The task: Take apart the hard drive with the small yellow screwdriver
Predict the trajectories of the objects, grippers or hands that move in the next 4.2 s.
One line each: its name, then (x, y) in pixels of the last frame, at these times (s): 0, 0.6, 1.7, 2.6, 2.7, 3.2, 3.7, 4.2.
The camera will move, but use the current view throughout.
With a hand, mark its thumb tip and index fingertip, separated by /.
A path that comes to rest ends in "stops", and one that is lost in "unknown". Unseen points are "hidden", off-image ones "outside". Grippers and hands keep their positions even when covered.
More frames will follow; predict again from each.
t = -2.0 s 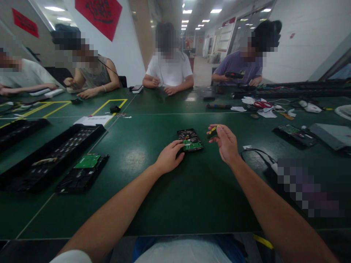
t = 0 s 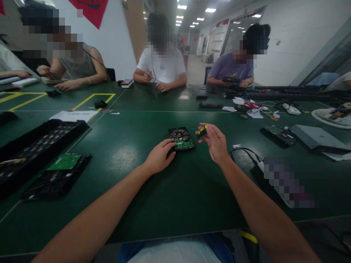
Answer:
right hand: (208, 127)/(202, 125) (209, 127)/(204, 128) (207, 127)/(203, 124) (209, 126)/(206, 122) (209, 126)/(206, 123) (204, 132)/(207, 125) (201, 134)/(206, 120) (201, 134)/(208, 120)

